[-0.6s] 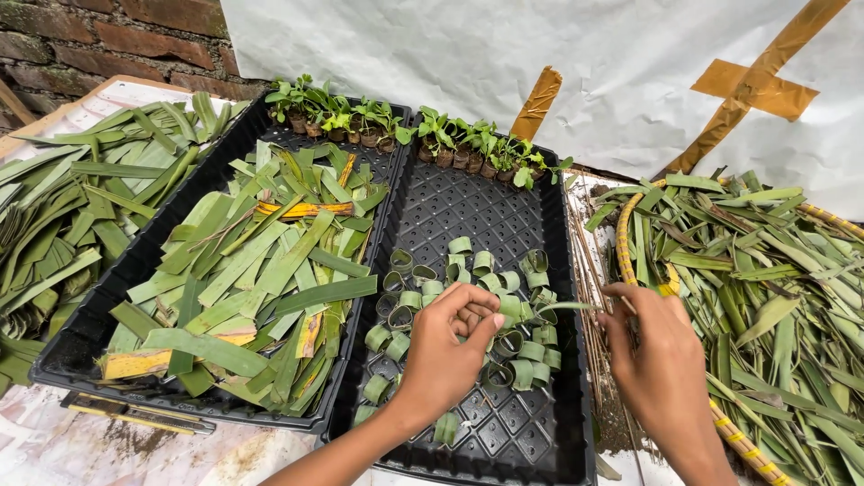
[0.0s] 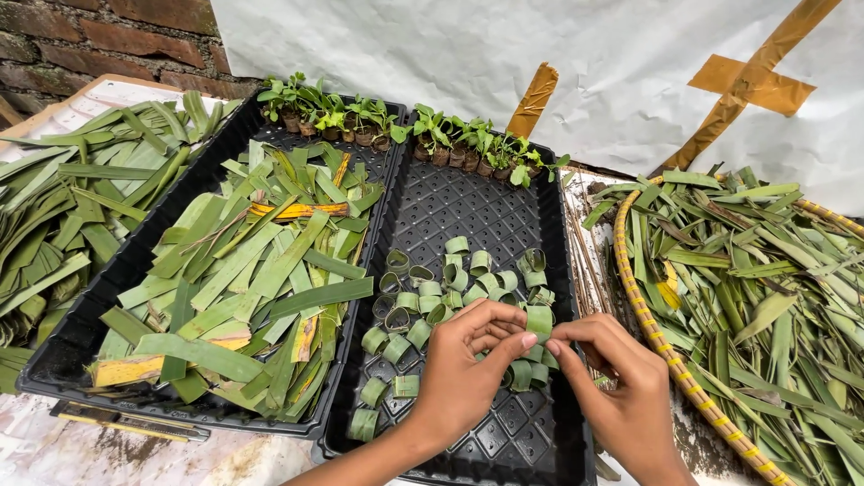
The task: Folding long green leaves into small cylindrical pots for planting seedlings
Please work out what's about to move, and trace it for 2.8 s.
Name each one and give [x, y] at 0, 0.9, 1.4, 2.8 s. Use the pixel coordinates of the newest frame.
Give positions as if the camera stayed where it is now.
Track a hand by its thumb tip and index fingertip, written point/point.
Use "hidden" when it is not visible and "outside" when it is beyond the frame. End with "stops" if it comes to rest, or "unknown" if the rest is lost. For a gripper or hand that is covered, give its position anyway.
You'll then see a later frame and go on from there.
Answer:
rolled green leaf pot: [539, 323] [501, 289] [525, 326] [538, 337]
left hand: [534, 339]/[532, 327] [496, 303]/[492, 298] [520, 335]/[523, 331] [531, 330]/[535, 343]
right hand: [552, 347]/[549, 345] [676, 434]/[638, 388] [549, 358]/[542, 352] [561, 355]/[553, 350]

